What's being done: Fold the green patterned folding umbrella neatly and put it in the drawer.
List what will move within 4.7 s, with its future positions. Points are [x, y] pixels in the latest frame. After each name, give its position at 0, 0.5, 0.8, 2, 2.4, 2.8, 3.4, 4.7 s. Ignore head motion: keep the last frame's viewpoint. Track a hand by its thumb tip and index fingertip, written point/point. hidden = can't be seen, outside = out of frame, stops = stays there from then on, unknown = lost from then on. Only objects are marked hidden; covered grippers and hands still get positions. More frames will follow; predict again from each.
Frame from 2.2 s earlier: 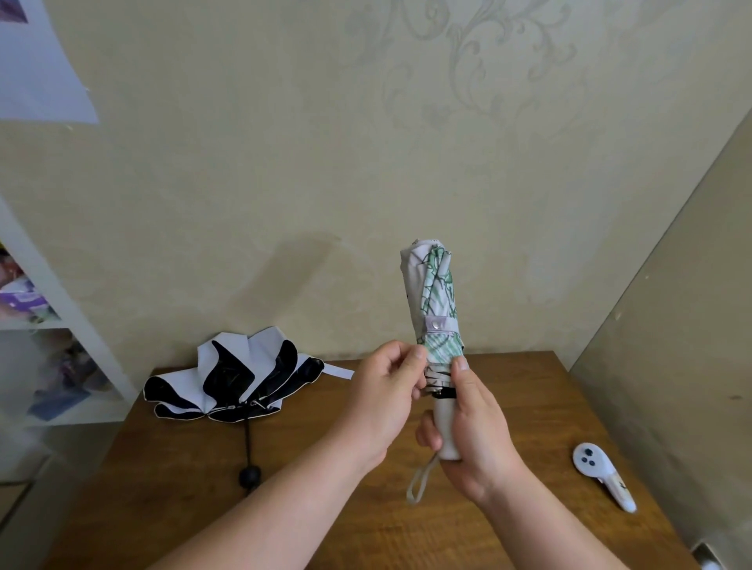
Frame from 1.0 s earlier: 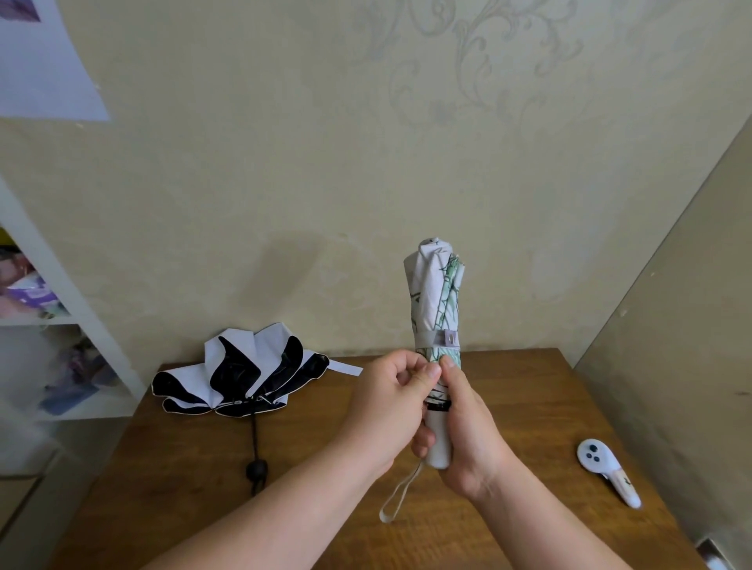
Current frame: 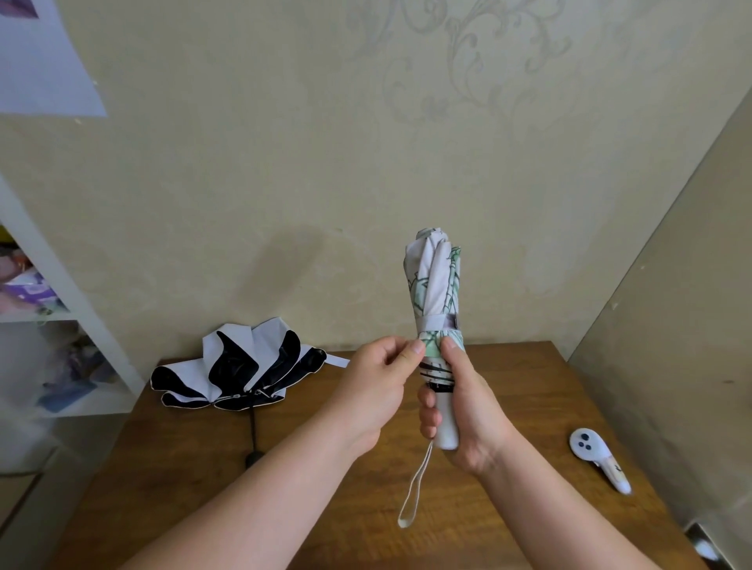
green patterned folding umbrella: [438, 335] [449, 325] [423, 331] [445, 343] [433, 341] [427, 341] [435, 340] [455, 351]
left hand: [420, 340]/[429, 358] [400, 315]/[408, 323] [418, 331]/[403, 316] [435, 346]/[428, 360] [424, 356]/[425, 369] [408, 344]/[413, 355] [425, 338]/[418, 353] [431, 348]/[433, 352]
right hand: [440, 336]/[414, 360] [463, 327]/[417, 360] [449, 332]/[407, 362] [451, 353]/[436, 367] [440, 347]/[421, 364] [430, 342]/[414, 358] [434, 341]/[419, 350] [457, 349]/[426, 375]

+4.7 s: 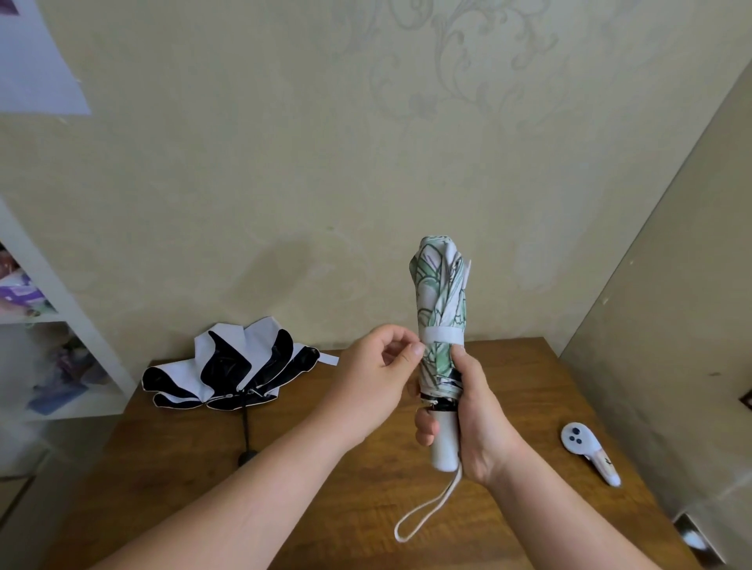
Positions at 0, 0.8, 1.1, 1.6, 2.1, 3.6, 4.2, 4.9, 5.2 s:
green patterned folding umbrella: [442, 347] [440, 335] [427, 346] [423, 352] [417, 351] [420, 368] [420, 379] [423, 377] [420, 370]
left hand: [418, 344]/[420, 348] [430, 351]/[428, 370] [407, 301]/[405, 316] [403, 305]/[405, 319] [405, 278]/[387, 295] [405, 280]/[419, 283] [403, 268]/[403, 271] [399, 276]/[391, 270] [412, 286]/[383, 278]
right hand: [444, 345]/[414, 370] [433, 339]/[406, 359] [427, 352]/[418, 368] [423, 363]/[413, 376] [414, 365]/[409, 368] [434, 374]/[395, 402] [436, 380]/[392, 420] [436, 383]/[400, 414] [431, 374]/[396, 400]

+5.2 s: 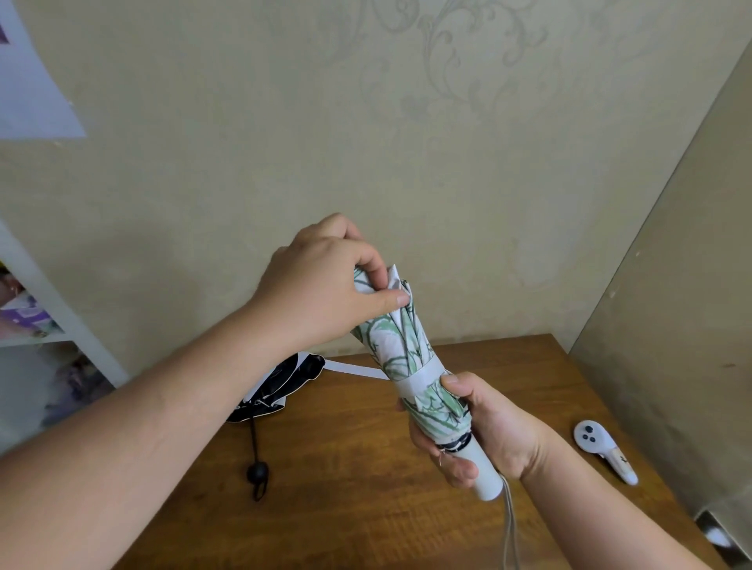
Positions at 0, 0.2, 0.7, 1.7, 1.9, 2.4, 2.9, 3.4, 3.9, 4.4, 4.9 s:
green patterned folding umbrella: [421, 380] [418, 378] [413, 374] [422, 376] [419, 379] [419, 377] [412, 380] [416, 394] [398, 383] [413, 371] [390, 390]
left hand: [408, 294]/[378, 287] [399, 301]/[387, 292] [389, 282]/[376, 283] [388, 285]/[381, 289] [385, 280]/[382, 285] [392, 311]/[394, 306] [370, 296]/[369, 311] [372, 299]/[376, 320] [368, 308]/[389, 298] [346, 353]/[377, 303] [345, 354]/[357, 332]
right hand: [432, 383]/[398, 410] [428, 383]/[399, 409] [424, 379]/[402, 408] [429, 382]/[402, 411] [430, 382]/[397, 411] [430, 381]/[401, 416] [427, 383]/[407, 419] [431, 392]/[404, 429] [408, 387]/[394, 423] [417, 378]/[401, 401] [406, 388]/[378, 394]

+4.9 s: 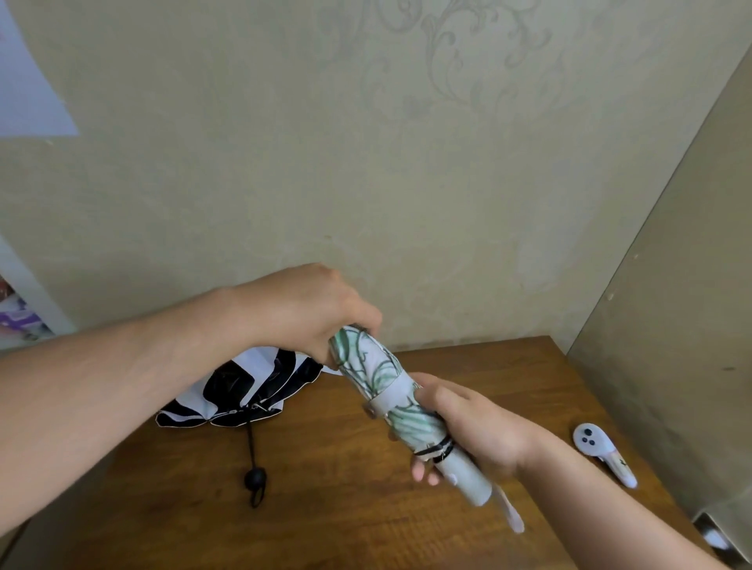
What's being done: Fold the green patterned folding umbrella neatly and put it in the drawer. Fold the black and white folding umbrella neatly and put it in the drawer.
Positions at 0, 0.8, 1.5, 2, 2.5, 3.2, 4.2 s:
green patterned folding umbrella: [395, 397] [407, 383] [421, 381] [543, 436] outside outside outside
left hand: [348, 361]/[360, 338] [406, 289]/[382, 312] [415, 307]/[415, 300] [522, 358]/[510, 353] outside outside [562, 566]/[569, 563]
right hand: [410, 395]/[383, 402] [415, 379]/[392, 403] [425, 402]/[381, 407] [614, 517]/[581, 498] outside outside outside

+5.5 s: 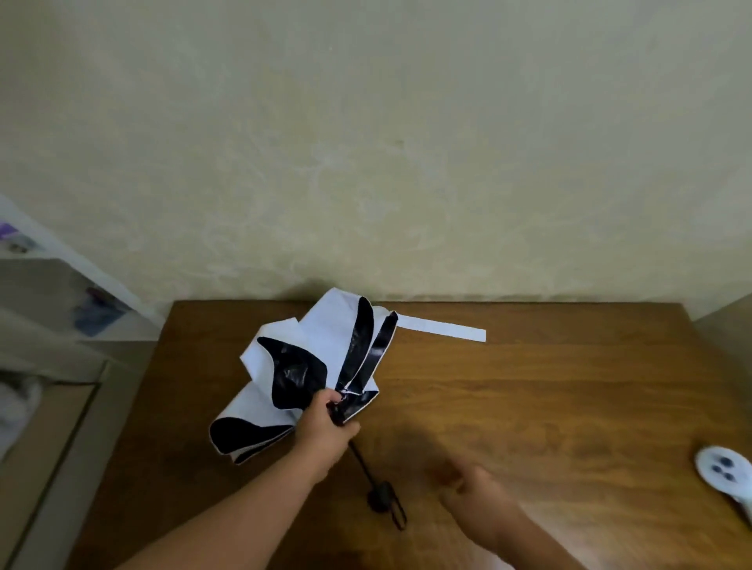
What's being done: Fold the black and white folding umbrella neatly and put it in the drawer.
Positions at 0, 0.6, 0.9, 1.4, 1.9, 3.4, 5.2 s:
black and white folding umbrella: [310, 376] [417, 304] [430, 239] [410, 208] [332, 244] [442, 280] [373, 395]
left hand: [356, 426]/[345, 398] [528, 504]/[518, 429] [570, 509]/[596, 435] [472, 488]/[434, 344] [418, 514]/[369, 453] [237, 475]/[293, 386] [372, 256]/[414, 290]
right hand: [434, 492]/[432, 471] [626, 388]/[619, 373] [672, 364]/[652, 367] [655, 399]/[627, 407] outside [663, 492]/[647, 488] outside

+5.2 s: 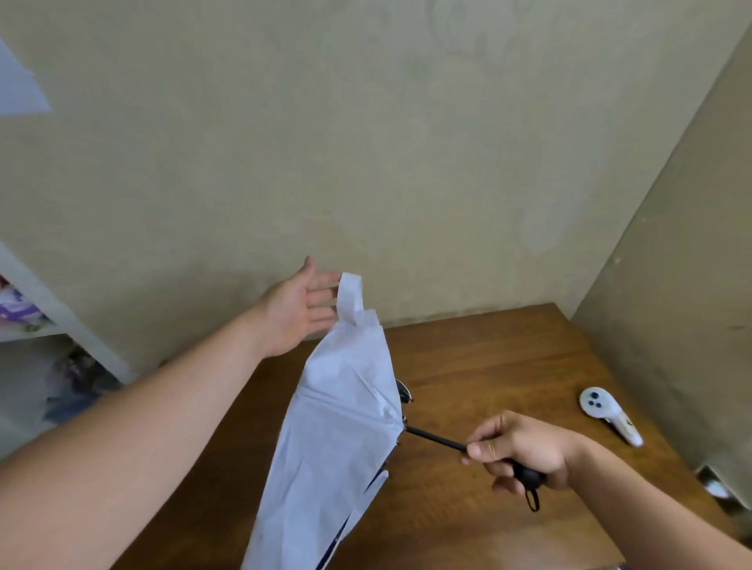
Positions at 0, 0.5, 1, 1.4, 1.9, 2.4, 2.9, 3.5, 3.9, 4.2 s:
black and white folding umbrella: [343, 421] [371, 409] [374, 399] [388, 358] [382, 366] [395, 387] [398, 391] [401, 383] stops
right hand: [466, 457]/[467, 466] [499, 431]/[489, 446] [484, 406]/[482, 424] [481, 384]/[481, 396] [481, 388]/[483, 396] [471, 360]/[468, 363] [475, 392]/[465, 373] [414, 409]/[410, 384] [418, 374]/[417, 350] [444, 438]/[432, 448]

